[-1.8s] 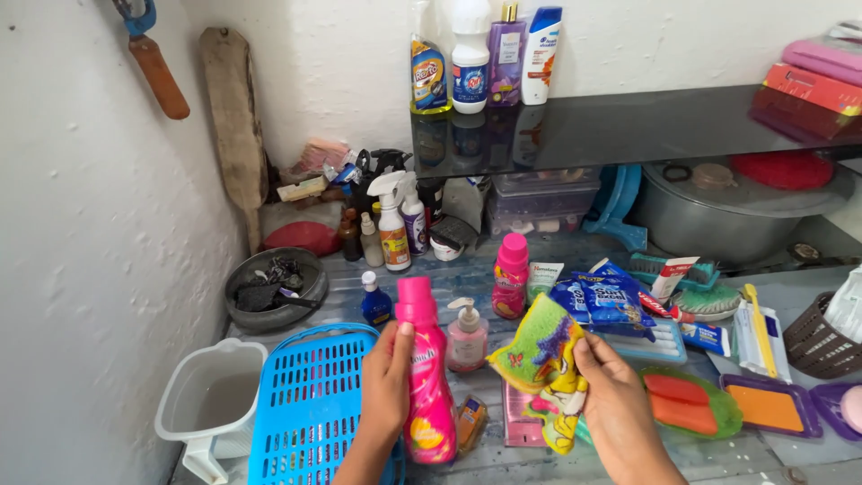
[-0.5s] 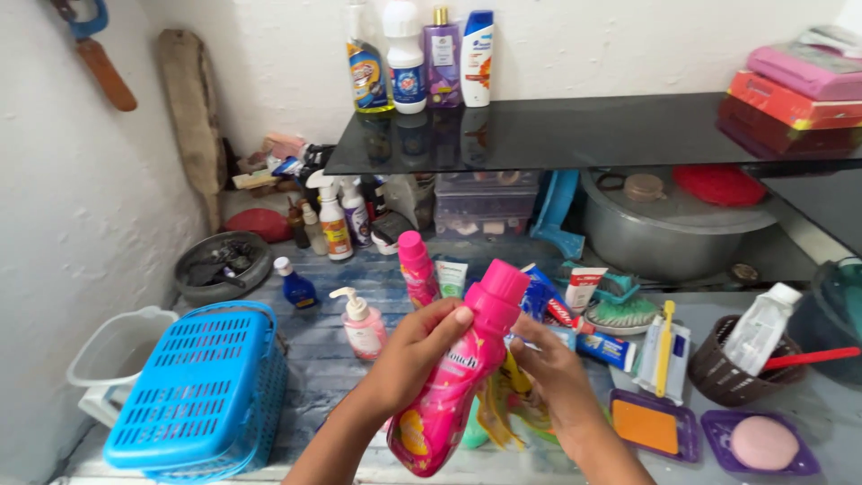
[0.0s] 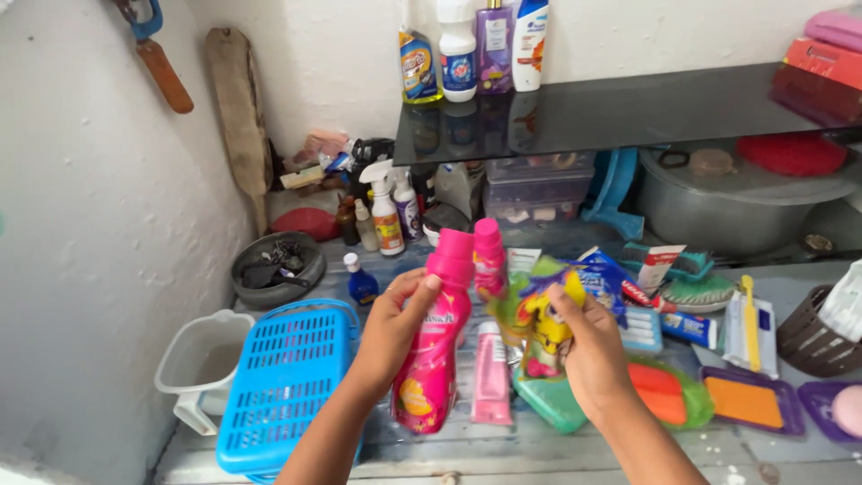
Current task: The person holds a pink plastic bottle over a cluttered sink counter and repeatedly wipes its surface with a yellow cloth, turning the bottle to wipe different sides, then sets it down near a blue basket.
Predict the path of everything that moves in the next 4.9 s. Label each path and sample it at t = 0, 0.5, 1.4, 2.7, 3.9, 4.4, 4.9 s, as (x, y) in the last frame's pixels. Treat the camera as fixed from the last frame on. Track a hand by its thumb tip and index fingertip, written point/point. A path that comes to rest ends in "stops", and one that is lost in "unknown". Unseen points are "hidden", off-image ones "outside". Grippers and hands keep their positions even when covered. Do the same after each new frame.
large pink plastic bottle: (435, 334) (403, 329) (384, 320) (404, 324) (370, 313) (363, 313) (385, 331)
yellow-green patterned cloth: (539, 317) (440, 301) (406, 326) (477, 295) (409, 326) (382, 326) (496, 379)
left hand: (431, 276)/(444, 279) (393, 307)/(381, 291) (370, 301)/(381, 294) (376, 297)/(383, 291) (337, 292)/(352, 292) (342, 291)/(362, 292) (341, 299)/(359, 297)
right hand: (560, 290)/(552, 288) (421, 316)/(438, 283) (389, 345)/(407, 305) (480, 298)/(474, 296) (368, 382)/(382, 324) (380, 363)/(383, 296) (502, 354)/(505, 340)

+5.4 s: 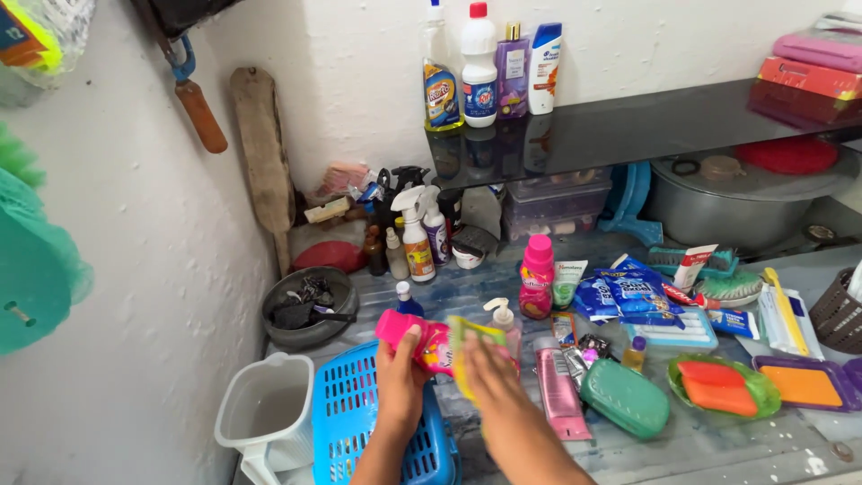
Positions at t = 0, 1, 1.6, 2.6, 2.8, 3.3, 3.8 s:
yellow-green patterned cloth: (474, 350) (464, 339) (462, 337) (451, 318) (462, 319) (471, 314) (490, 386)
left hand: (411, 329)/(415, 322) (439, 328)/(440, 322) (435, 327)/(436, 322) (424, 322)/(417, 312) stops
right hand: (500, 411)/(470, 353) (475, 385)/(463, 330) (467, 384)/(463, 334) (459, 372)/(447, 321) (474, 367)/(451, 322) (492, 355)/(483, 308) (485, 367)/(478, 341)

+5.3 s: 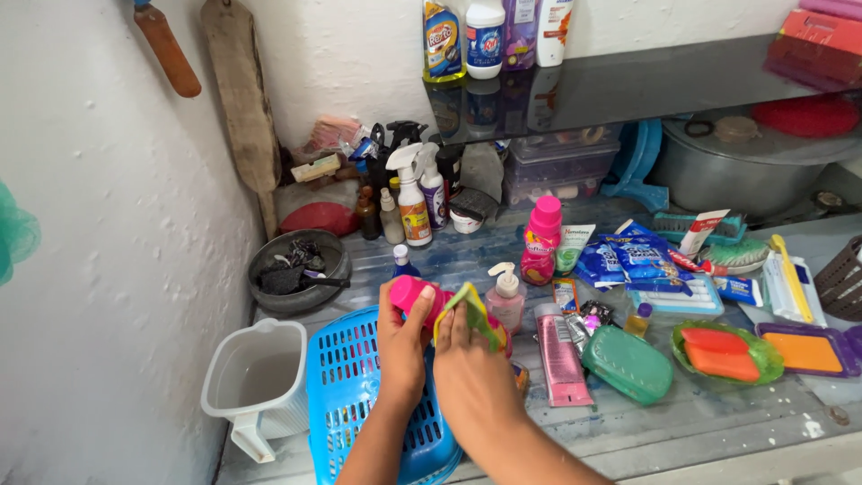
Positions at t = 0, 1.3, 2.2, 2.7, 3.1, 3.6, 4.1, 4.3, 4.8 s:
large pink plastic bottle: (438, 311) (438, 312) (424, 303) (461, 317) (445, 310) (429, 308) (405, 299) (438, 315) (415, 297)
yellow-green patterned cloth: (466, 313) (466, 339) (442, 304) (548, 380) (476, 266) (458, 328) (418, 293) (466, 339) (436, 301)
left hand: (423, 290)/(417, 283) (398, 288)/(399, 279) (396, 284)/(396, 275) (419, 275)/(419, 271) (394, 259)/(408, 254) (401, 262)/(411, 262) (382, 258)/(402, 253) (400, 261)/(414, 262) (387, 262)/(406, 258)
right hand: (453, 359)/(454, 311) (484, 350)/(472, 292) (447, 340)/(430, 288) (572, 355)/(562, 337) (480, 256)/(477, 223) (453, 367)/(452, 314) (421, 328)/(415, 283) (470, 386)/(454, 337) (431, 349)/(432, 295)

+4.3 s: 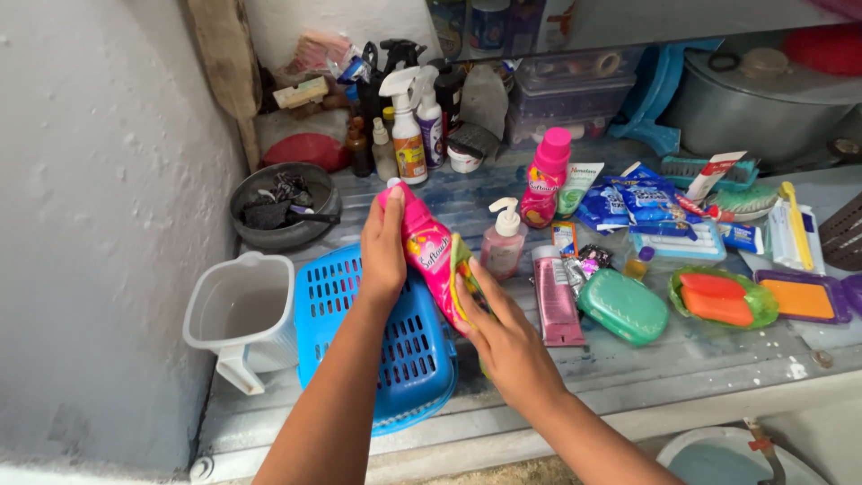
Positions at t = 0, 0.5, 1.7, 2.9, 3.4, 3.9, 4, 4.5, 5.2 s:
large pink plastic bottle: (432, 253) (409, 235) (432, 247) (711, 98) (709, 129) (746, 156) (726, 127) (755, 141) (679, 199)
yellow-green patterned cloth: (462, 276) (432, 236) (569, 285) (843, 137) (800, 83) (840, 101) (809, 126) outside (718, 146)
left hand: (393, 195)/(409, 198) (380, 196)/(400, 194) (376, 185)/(391, 187) (707, 71)/(710, 70) (700, 97)/(715, 106) (750, 106)/(768, 120) (719, 94)/(749, 102) (754, 82)/(780, 100) (709, 220)/(687, 166)
right hand: (465, 324)/(449, 274) (425, 286)/(428, 230) (584, 254)/(571, 254) outside/(838, 97) (773, 90)/(782, 40) (832, 78)/(835, 32) (800, 140)/(796, 89) (848, 83)/(859, 30) (735, 108)/(724, 85)

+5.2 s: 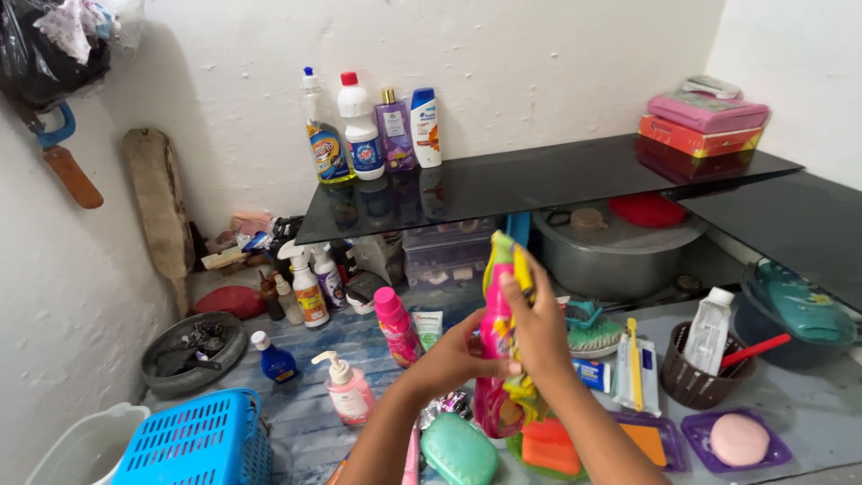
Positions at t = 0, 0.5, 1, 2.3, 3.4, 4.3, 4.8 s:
large pink plastic bottle: (498, 348) (465, 384) (465, 403) (471, 407) stops
yellow-green patterned cloth: (512, 303) (471, 360) (447, 349) (451, 344) (452, 342) (466, 346) (451, 354)
left hand: (513, 369)/(511, 316) (474, 413)/(471, 356) (485, 393)/(478, 358) (476, 396)/(457, 370) (471, 364)/(462, 361) (486, 405)/(469, 380) (485, 404)/(468, 377)
right hand: (506, 276)/(517, 253) (458, 370)/(469, 337) (448, 368)/(458, 343) (451, 354)/(463, 345) (456, 349)/(466, 341) (450, 357)/(468, 336) (439, 363)/(455, 350)

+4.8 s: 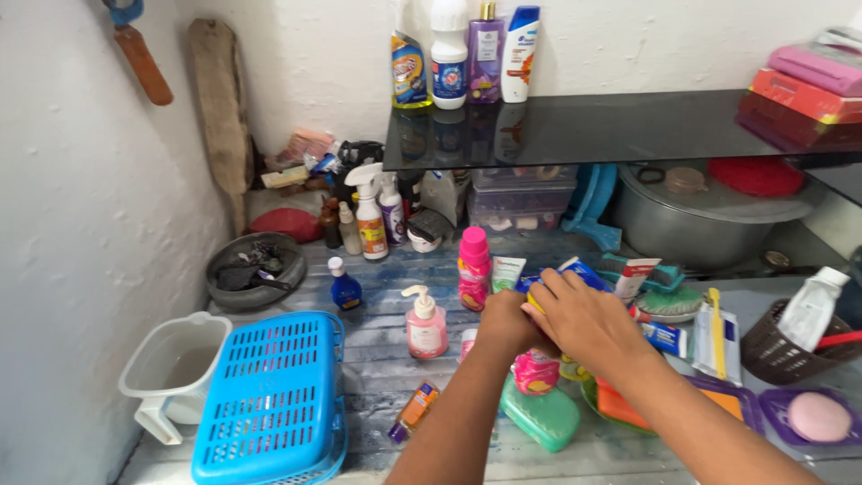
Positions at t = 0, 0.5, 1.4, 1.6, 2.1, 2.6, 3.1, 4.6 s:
yellow-green patterned cloth: (539, 302) (537, 297) (583, 372) (568, 351) (576, 367) (576, 369) (579, 360) (574, 294)
right hand: (525, 309)/(542, 299) (527, 308)/(546, 295) (534, 292)/(559, 289) (520, 301)/(539, 287) (528, 293)/(557, 288) (526, 298)/(553, 287) (531, 298)/(555, 284) (582, 306)/(570, 289)

